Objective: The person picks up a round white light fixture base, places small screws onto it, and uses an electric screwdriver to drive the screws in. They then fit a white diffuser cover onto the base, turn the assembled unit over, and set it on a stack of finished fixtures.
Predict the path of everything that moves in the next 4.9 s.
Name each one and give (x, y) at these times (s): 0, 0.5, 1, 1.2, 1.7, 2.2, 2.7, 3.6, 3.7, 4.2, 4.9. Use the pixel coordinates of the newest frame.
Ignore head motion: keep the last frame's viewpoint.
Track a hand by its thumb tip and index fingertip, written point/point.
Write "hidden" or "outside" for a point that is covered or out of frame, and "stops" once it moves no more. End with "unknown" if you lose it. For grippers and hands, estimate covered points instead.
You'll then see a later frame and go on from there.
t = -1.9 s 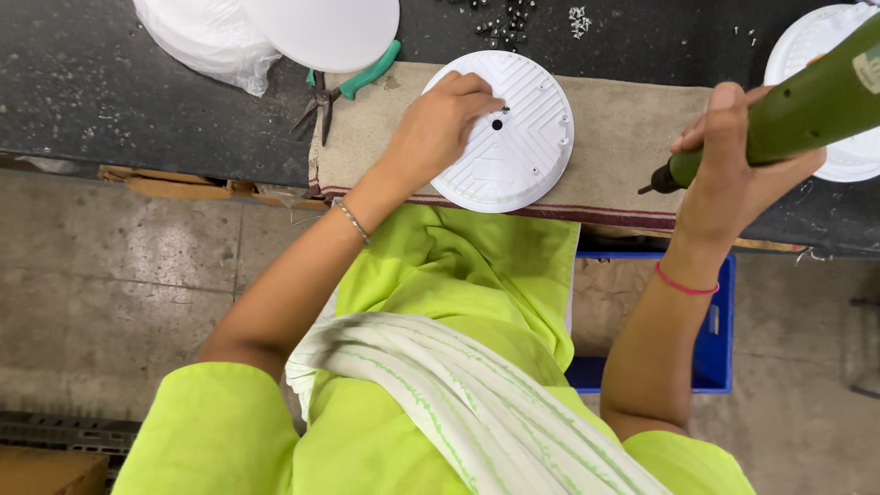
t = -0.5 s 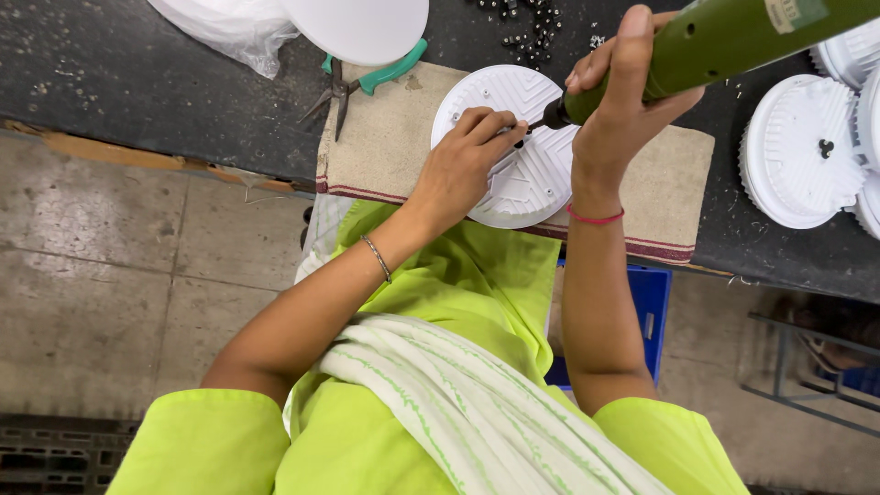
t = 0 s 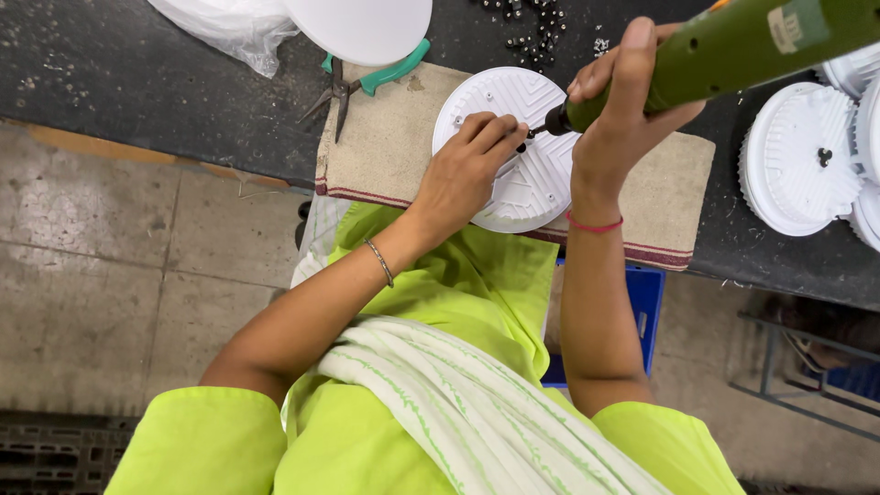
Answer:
round white light fixture base: (509, 148) (510, 146) (515, 150) (514, 150) (514, 147) (514, 141) (518, 145) (477, 169) (455, 140) (468, 126) (513, 167)
green electric screwdriver: (715, 55) (734, 53) (738, 81) (725, 78) (690, 64) (673, 29) (689, 30) (773, 115) stops
left hand: (493, 163)/(523, 126) (492, 160)/(521, 126) (491, 142)/(506, 98) (493, 142)/(502, 95) (491, 139)/(500, 90) (492, 132)/(497, 75) (490, 140)/(485, 75) (452, 221)/(454, 193) (451, 218)/(447, 187) (418, 233)/(443, 211) (452, 221)/(471, 209)
right hand: (641, 29)/(633, 50) (634, 32)/(633, 45) (647, 33)/(638, 53) (649, 36)/(639, 55) (640, 36)/(640, 42) (644, 18)/(644, 22) (618, 19)/(622, 23) (618, 132)/(596, 141) (619, 133)/(597, 141) (575, 116)/(565, 108) (590, 149)/(585, 139)

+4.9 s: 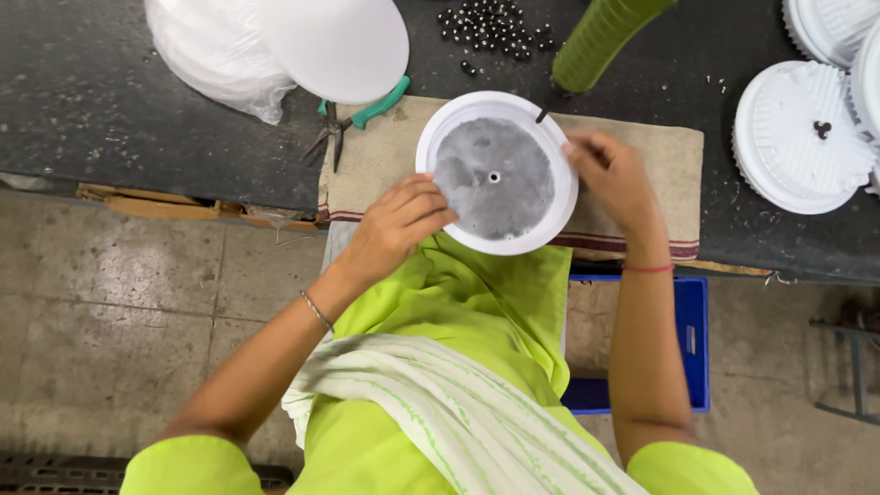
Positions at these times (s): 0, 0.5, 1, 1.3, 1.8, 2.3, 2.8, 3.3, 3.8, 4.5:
round white light fixture base: (496, 173) (502, 148) stops
white diffuser cover: (334, 36) (334, 36) (334, 36) (343, 36) (339, 22) (365, 132) (389, 169) (390, 189) (474, 190) (498, 160)
left hand: (433, 226)/(449, 211) (421, 149)/(447, 126) (430, 40)/(443, 3) (311, 65)/(259, 53) (290, 106)/(267, 79) (274, 168)/(254, 147) (313, 173)/(284, 134) (314, 179)/(313, 162) (394, 195)/(400, 153) (437, 172)/(430, 137)
right hand: (571, 147)/(566, 139) (605, 137)/(602, 134) (609, 140)/(603, 139) (605, 138)/(600, 139) (575, 169)/(570, 165) (461, 153)/(483, 104) (481, 184)/(480, 165) (463, 208)/(462, 170) (539, 226)/(542, 204) (569, 170)/(573, 154)

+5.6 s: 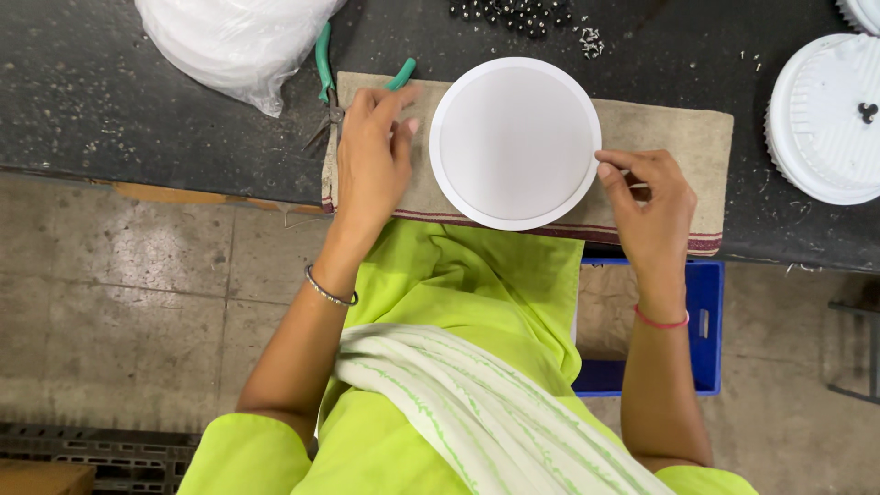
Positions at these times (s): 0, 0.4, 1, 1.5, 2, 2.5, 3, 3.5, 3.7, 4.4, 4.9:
round white light fixture base: (516, 143) (513, 145) (476, 186) (484, 194) (478, 194) (472, 195) (469, 198) stops
white diffuser cover: (516, 143) (513, 145) (477, 184) (480, 222) hidden hidden hidden hidden hidden hidden hidden
left hand: (414, 127)/(422, 94) (461, 139)/(454, 127) (459, 154)/(414, 124) (438, 215)/(467, 153) (446, 229)/(468, 207) (455, 236)/(464, 215) (455, 238)/(460, 216) (433, 231)/(455, 216) (431, 231)/(456, 216) (424, 233)/(455, 214) (451, 239)/(458, 223)
right hand: (600, 167)/(601, 151) (575, 172)/(581, 164) (536, 225)/(556, 184) (519, 223)/(549, 174) (488, 228)/(486, 192) (487, 230)/(482, 196) (476, 240)/(478, 199) (487, 233)/(475, 196) (488, 234)/(476, 197) (495, 233)/(477, 197) (505, 238)/(480, 208)

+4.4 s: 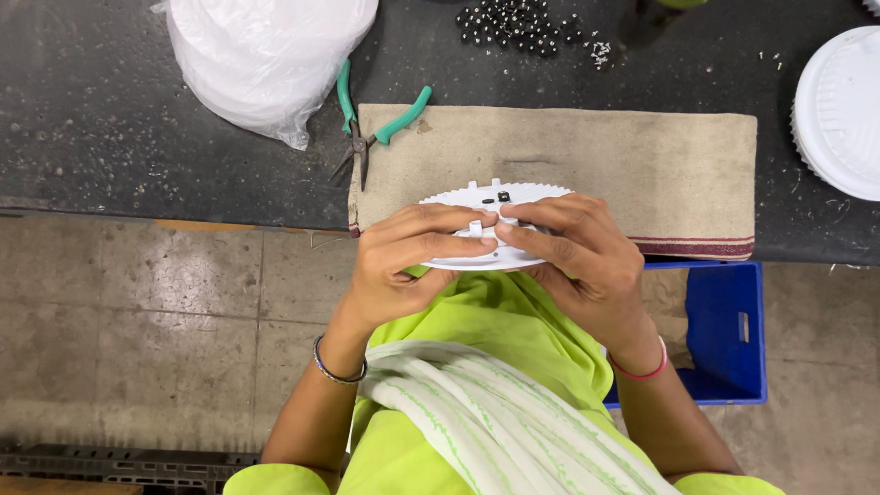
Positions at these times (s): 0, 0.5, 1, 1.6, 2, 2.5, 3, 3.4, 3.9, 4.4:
round white light fixture base: (495, 224) (496, 230) (498, 231) (497, 228) (495, 225) (496, 222) (496, 222) (497, 222) (468, 153) (465, 148)
left hand: (454, 261)/(484, 243) (481, 266)/(487, 251) (483, 267)/(487, 252) (480, 262)/(487, 249) (479, 261)/(484, 246) (479, 255)/(486, 241) (482, 257)/(486, 242) (483, 257)/(487, 242) (445, 175)/(432, 150) (437, 156)/(422, 132)
right hand: (523, 258)/(505, 226) (534, 262)/(508, 236) (530, 263)/(510, 236) (524, 260)/(504, 231) (518, 259)/(503, 229) (521, 254)/(505, 224) (518, 256)/(506, 225) (521, 256)/(507, 226) (522, 205)/(585, 150) (481, 198)/(553, 137)

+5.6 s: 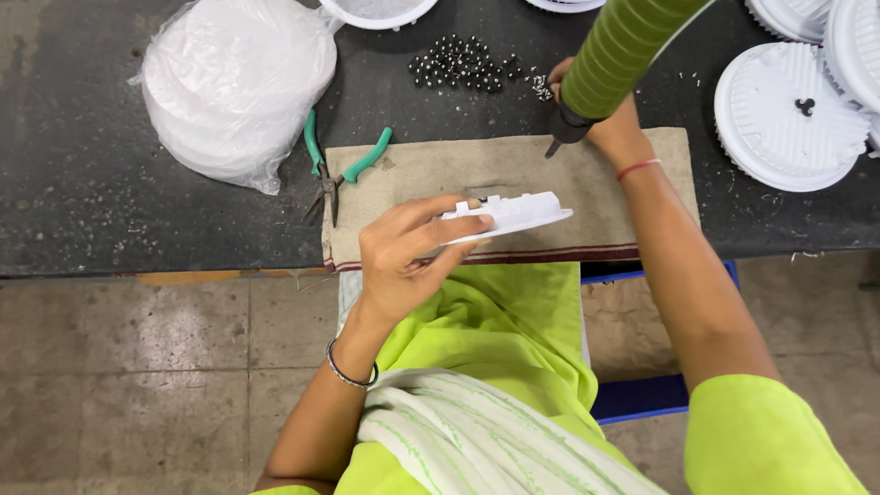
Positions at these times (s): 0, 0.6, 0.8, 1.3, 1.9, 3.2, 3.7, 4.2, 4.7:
round white light fixture base: (498, 216) (496, 239) (493, 239) (488, 241) (498, 228) (499, 223) (501, 209) (473, 205) (466, 187)
green electric screwdriver: (622, 49) (622, 49) (622, 49) (622, 49) (597, 59) (715, 166) (717, 119) (677, 37) (677, 37)
white diffuser cover: hidden hidden hidden hidden hidden hidden hidden (482, 222) (465, 199)
left hand: (471, 238)/(480, 220) (478, 258)/(465, 213) (476, 258)/(464, 210) (479, 256)/(466, 209) (486, 248)/(483, 224) (500, 240)/(487, 202) (504, 226)/(483, 182) (461, 227)/(433, 189) (417, 217)/(351, 156)
right hand: (559, 88)/(560, 80) (538, 252)/(519, 233) (526, 260)/(501, 242) (523, 258)/(496, 243) (625, 39)/(627, 29) (724, 125)/(679, 169) (621, 108)/(634, 128) (717, 126)/(703, 58) (505, 225)/(520, 189)

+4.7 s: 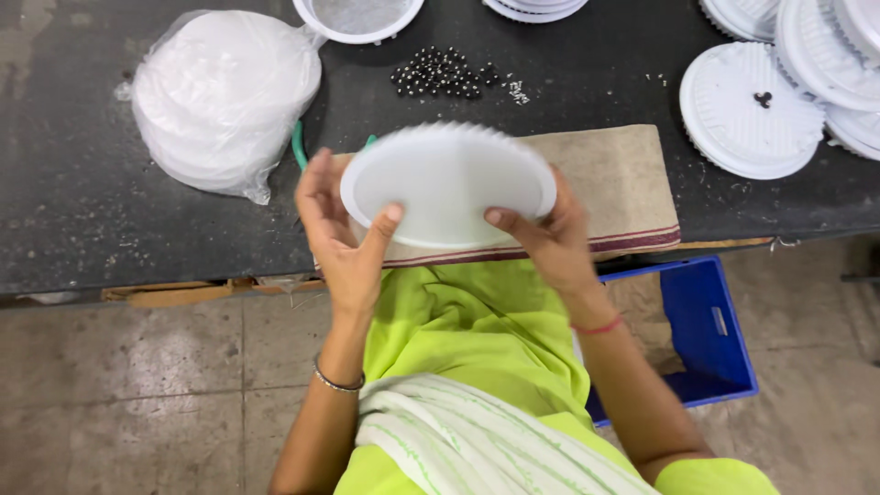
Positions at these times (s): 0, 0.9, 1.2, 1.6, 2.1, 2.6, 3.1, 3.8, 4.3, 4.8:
round white light fixture base: (448, 179) (462, 244) (466, 247) (475, 220) (479, 214) (480, 216) (477, 223) (477, 224) (477, 217) (477, 215)
green electric screwdriver: (627, 27) (627, 27) (601, 72) (577, 39) (528, 15) (528, 15) (528, 15) (528, 15) (528, 15) (578, 37)
left hand: (402, 205)/(338, 152) (439, 270)/(459, 251) (441, 272)/(465, 250) (450, 242)/(462, 216) (450, 238)/(465, 208) (454, 241)/(470, 209) (467, 244)/(453, 204) (469, 240)/(452, 197) (467, 238)/(450, 200) (465, 236)/(455, 206)
right hand: (489, 215)/(500, 181) (567, 208)/(669, 79) (525, 124)/(555, 61) (529, 93)/(538, 26) (519, 72)/(520, 68) (507, 73)/(504, 70) (514, 218)/(506, 203) (503, 234)/(483, 222) (567, 104)/(586, 85) outside

